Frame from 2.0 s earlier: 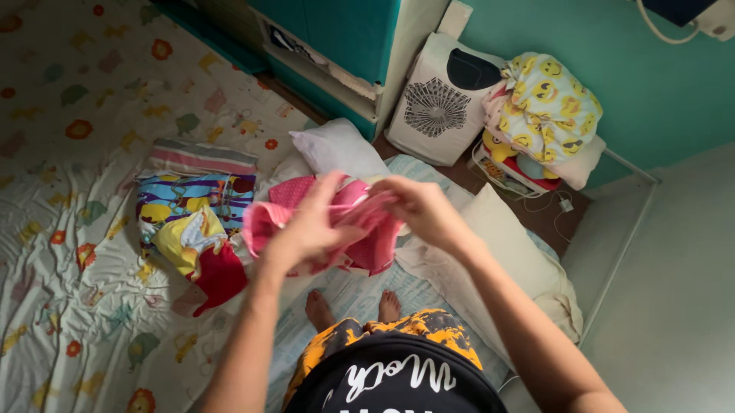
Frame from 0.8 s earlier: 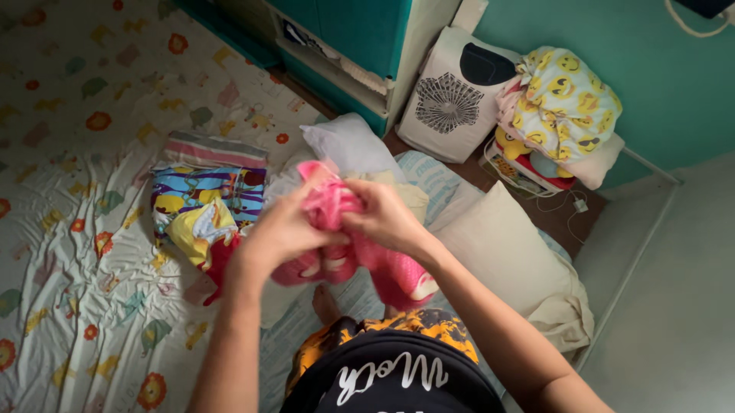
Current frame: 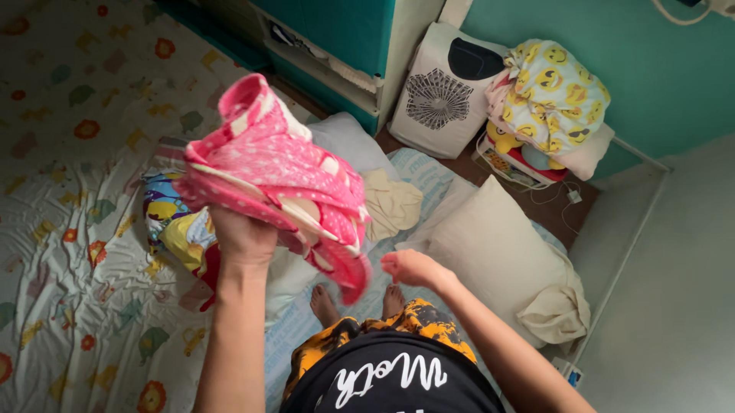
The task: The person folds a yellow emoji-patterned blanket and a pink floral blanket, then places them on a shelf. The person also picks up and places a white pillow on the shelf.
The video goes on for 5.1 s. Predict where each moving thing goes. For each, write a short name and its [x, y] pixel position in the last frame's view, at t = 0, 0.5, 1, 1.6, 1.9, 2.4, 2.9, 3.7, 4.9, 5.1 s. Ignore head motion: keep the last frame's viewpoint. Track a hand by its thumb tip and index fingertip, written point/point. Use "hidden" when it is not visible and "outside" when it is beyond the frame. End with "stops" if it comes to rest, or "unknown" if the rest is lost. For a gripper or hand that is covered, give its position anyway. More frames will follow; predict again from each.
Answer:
pink floral blanket: [281, 184] [224, 192] [236, 199] [187, 170] [174, 168] [229, 174] [237, 144] [333, 199] [326, 214] [352, 214]
left hand: [216, 169]/[238, 145] [54, 155]/[93, 100] [40, 176]/[83, 115] [40, 164]/[92, 105] outside/[33, 99] [18, 142]/[77, 82] [160, 112]/[181, 87] [221, 174]/[208, 141] [50, 181]/[66, 175] [95, 195]/[106, 205]
right hand: [383, 268]/[383, 260] [362, 214]/[365, 180] [430, 187]/[428, 183] [373, 243]/[370, 242] [350, 257]/[352, 256] [461, 176]/[454, 176] [342, 225]/[335, 224] [498, 197]/[504, 186] [602, 196]/[598, 188] [637, 178]/[623, 180]

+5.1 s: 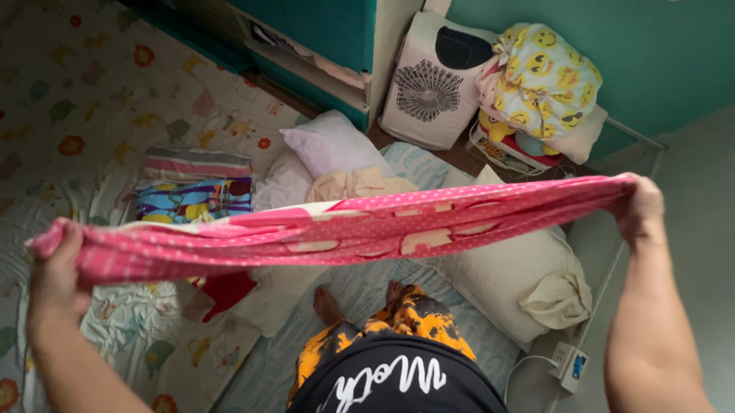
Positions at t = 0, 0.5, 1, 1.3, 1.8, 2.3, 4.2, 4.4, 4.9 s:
pink floral blanket: [339, 233] [336, 210] [335, 199] [331, 232] [269, 231] [254, 211] [374, 190] [347, 243] [326, 207]
left hand: [65, 234]/[78, 243] [82, 177]/[93, 179] [317, 189]/[321, 171] [308, 220]/[305, 177] [188, 185]/[178, 154] [83, 187]/[77, 165] [242, 219]/[255, 210] [226, 220]/[245, 212] [212, 190]/[229, 184]
right hand: [628, 174]/[614, 177] [580, 112]/[574, 130] [354, 205]/[348, 202] [349, 206]/[341, 201] [329, 259]/[312, 263] [364, 249]/[359, 238] [491, 102]/[461, 115] [463, 167]/[445, 175] [466, 136]/[464, 115]

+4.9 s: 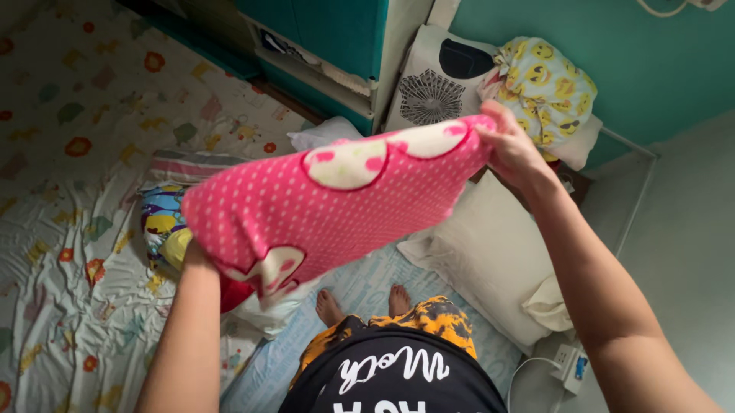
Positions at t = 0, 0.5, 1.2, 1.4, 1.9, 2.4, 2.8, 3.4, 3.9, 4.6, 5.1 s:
pink floral blanket: [333, 206] [356, 209] [546, 180] [579, 180] [605, 136] [558, 68] [573, 65] [587, 80] stops
large cream pillow: [500, 258] [500, 258] [500, 258] [500, 258] [500, 258] [500, 258] [500, 258] [500, 258] [500, 258] [500, 258] [523, 211]
left hand: [223, 187]/[239, 182] [225, 219]/[240, 207] [418, 174]/[423, 171] [451, 170]/[454, 161] [507, 119]/[509, 113] [512, 76]/[511, 56] [504, 98]/[493, 83] [514, 159]/[514, 155] [473, 222]/[471, 216] [450, 274]/[446, 272] [454, 236]/[433, 242]
right hand: [474, 131]/[472, 111] [496, 190]/[497, 167] [664, 210]/[669, 193] [689, 219]/[692, 200] [681, 157]/[686, 151] [543, 93]/[554, 85] [540, 113]/[542, 105] [544, 162]/[537, 156] [506, 221]/[496, 218] [488, 279]/[480, 282] [509, 278]/[483, 295]

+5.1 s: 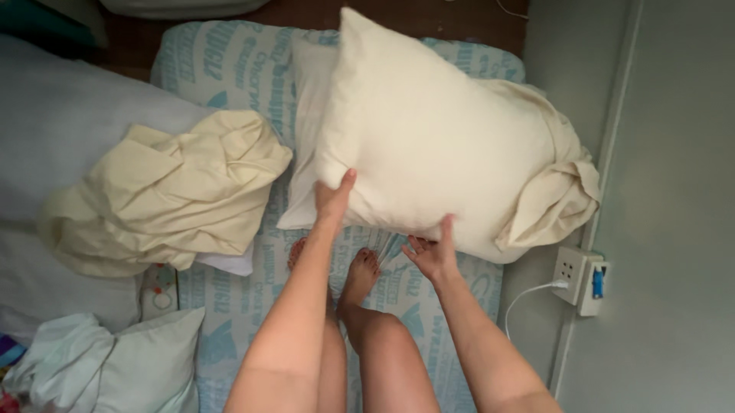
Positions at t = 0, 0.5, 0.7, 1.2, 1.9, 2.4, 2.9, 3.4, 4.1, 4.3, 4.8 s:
large cream pillow: [442, 149] [331, 156] [213, 182] [263, 19] stops
white pillow with faint stripes: [308, 132] [308, 132] [308, 132] [308, 132] [431, 95] [599, 180] outside outside outside outside outside
left hand: [355, 172]/[334, 177] [229, 264]/[167, 282] [205, 285]/[117, 297] [312, 203]/[300, 198] [381, 175]/[379, 188] [457, 180]/[470, 171] outside outside unknown
right hand: [454, 217]/[426, 230] [390, 193]/[379, 190] [284, 202]/[277, 202] [391, 183]/[382, 187] [472, 131]/[450, 123] [683, 203]/[637, 187] unknown

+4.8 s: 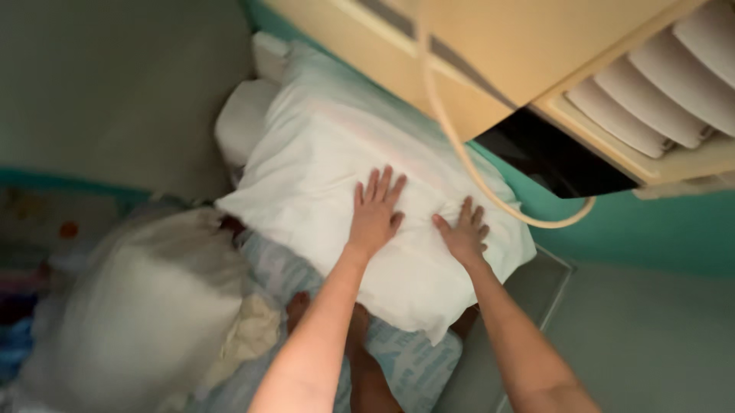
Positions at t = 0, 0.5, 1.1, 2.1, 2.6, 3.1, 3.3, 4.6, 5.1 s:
large cream pillow: [149, 310] [149, 310] [149, 310] [156, 364] [343, 310] [409, 254] [433, 251] [419, 198] [419, 205]
white pillow with faint stripes: [373, 195] [366, 220] stops
left hand: [401, 218]/[402, 177] [324, 318]/[319, 292] [184, 371]/[175, 355] outside [180, 333]/[217, 316] [336, 321]/[353, 305] [372, 320]/[390, 304] [333, 350]/[312, 305] outside
right hand: [433, 219]/[471, 200] [338, 272]/[334, 251] [195, 299]/[200, 286] outside outside outside/[546, 411] [627, 408]/[594, 390] [384, 347]/[420, 305] outside

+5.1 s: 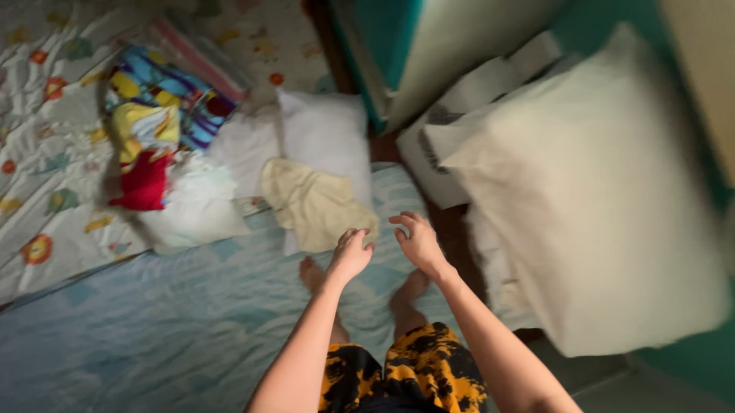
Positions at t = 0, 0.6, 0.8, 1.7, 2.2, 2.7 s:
crumpled pale yellow pillowcase: [316, 204] [316, 204] [328, 191] [315, 203] [321, 219] [297, 199]
lavender-white pillow: [325, 138] [325, 138] [325, 138] [348, 128] [358, 157] [363, 171]
left hand: [374, 243]/[367, 228] [329, 216]/[326, 209] [327, 205]/[327, 200] [274, 174]/[281, 174] [270, 192]/[262, 176] [223, 178]/[227, 185]
right hand: [399, 232]/[394, 219] [358, 203]/[363, 195] [352, 197]/[360, 185] [353, 181]/[366, 187] [350, 187]/[354, 177] [349, 200]/[352, 185]

